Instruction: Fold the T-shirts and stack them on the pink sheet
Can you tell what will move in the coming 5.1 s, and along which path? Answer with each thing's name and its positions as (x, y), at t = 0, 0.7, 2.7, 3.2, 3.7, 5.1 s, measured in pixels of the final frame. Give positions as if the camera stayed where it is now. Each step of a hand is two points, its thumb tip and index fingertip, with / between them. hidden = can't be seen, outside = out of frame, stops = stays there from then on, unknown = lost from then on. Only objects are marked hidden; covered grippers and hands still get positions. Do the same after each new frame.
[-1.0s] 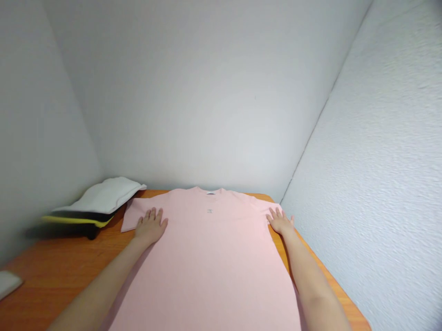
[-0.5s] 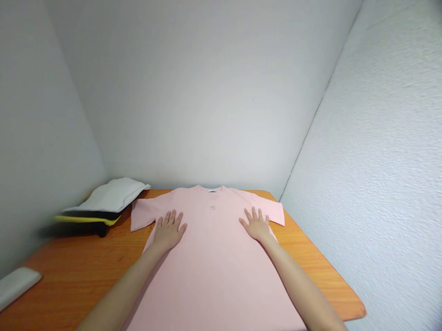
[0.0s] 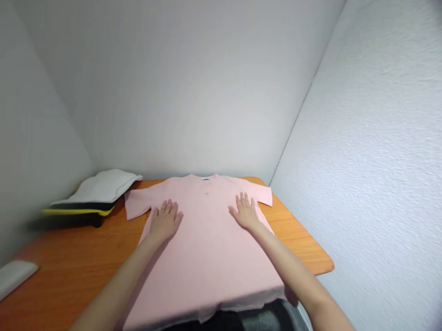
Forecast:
pink T-shirt: (206, 241) (206, 241) hidden (201, 250) (164, 242) (182, 253)
left hand: (181, 216)/(177, 206) (186, 264)/(181, 239) unknown
right hand: (231, 209)/(238, 197) (261, 253)/(267, 234) unknown

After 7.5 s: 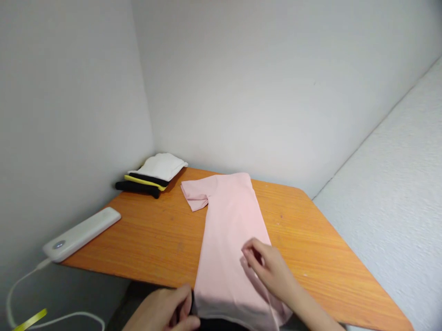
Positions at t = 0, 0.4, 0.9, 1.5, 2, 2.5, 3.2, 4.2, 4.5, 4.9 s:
pink T-shirt: (233, 237) (234, 233) (227, 228) (227, 220) (230, 229) (234, 232) (232, 240) (227, 223) (233, 244) (233, 244)
left hand: (197, 293)/(189, 298) (201, 205)/(199, 201) (195, 203)/(195, 202) (210, 198)/(209, 192) (190, 204)/(194, 200) (225, 196)/(234, 195) (214, 207)/(219, 198) (206, 208)/(218, 201) (203, 207)/(217, 200) (207, 200)/(218, 195)
right hand: (243, 255)/(244, 261) (209, 202)/(212, 200) (222, 194)/(228, 186) (235, 185)/(243, 180) (211, 201)/(218, 188) (213, 206)/(214, 192) (217, 220)/(216, 215) (215, 178)/(218, 176) (217, 191)/(222, 183) (224, 192)/(227, 184)

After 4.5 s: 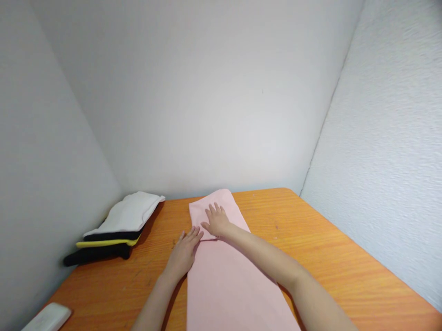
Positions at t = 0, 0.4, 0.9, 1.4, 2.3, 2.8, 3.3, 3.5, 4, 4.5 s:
pink T-shirt: (221, 262) (221, 262) (221, 262) (221, 262) (221, 262) (230, 320) (234, 324) (228, 282) (223, 273) (222, 286)
left hand: (188, 249)/(203, 234) (192, 237)/(204, 226) (206, 252)/(207, 237) (218, 279)/(215, 253) outside outside unknown
right hand: (202, 222)/(206, 210) (209, 220)/(211, 209) (220, 240)/(224, 220) (237, 278)/(234, 249) outside outside outside (260, 221)/(256, 227) (240, 222)/(245, 226) (225, 248)/(232, 228)

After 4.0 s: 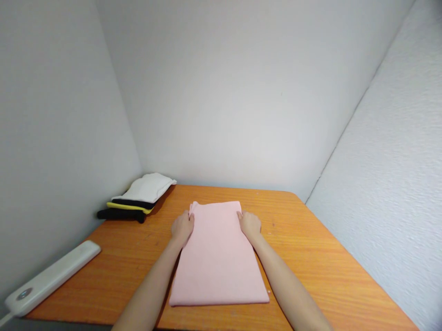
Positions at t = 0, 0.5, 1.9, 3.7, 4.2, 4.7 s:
pink T-shirt: (218, 253) (215, 260) (246, 272) (337, 267) stops
white T-shirt: (148, 188) (148, 188) (148, 188) (152, 186) (153, 183) (199, 239)
left hand: (192, 215)/(189, 219) (209, 223)/(208, 211) (236, 233)/(225, 237) (162, 198)/(154, 190) (153, 185)/(150, 185) (165, 257)/(174, 253)
right hand: (239, 214)/(243, 219) (222, 231)/(231, 217) (301, 283)/(308, 287) unknown

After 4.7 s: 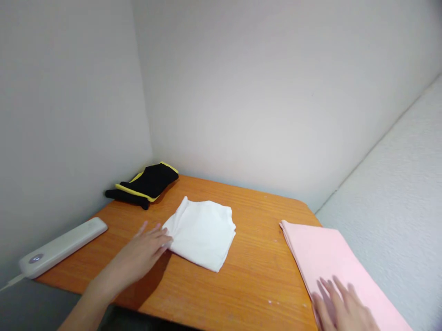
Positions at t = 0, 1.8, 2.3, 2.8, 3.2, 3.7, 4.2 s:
white T-shirt: (202, 232) hidden hidden (247, 272) (220, 258) stops

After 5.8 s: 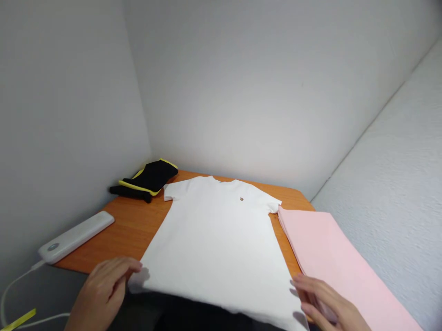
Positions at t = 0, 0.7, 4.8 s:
white T-shirt: (218, 241) (220, 233) (199, 243)
left hand: (126, 273)/(140, 270) (192, 200)/(189, 193) unknown
right hand: (301, 297)/(292, 279) (253, 208)/(261, 199) (216, 190)/(219, 183)

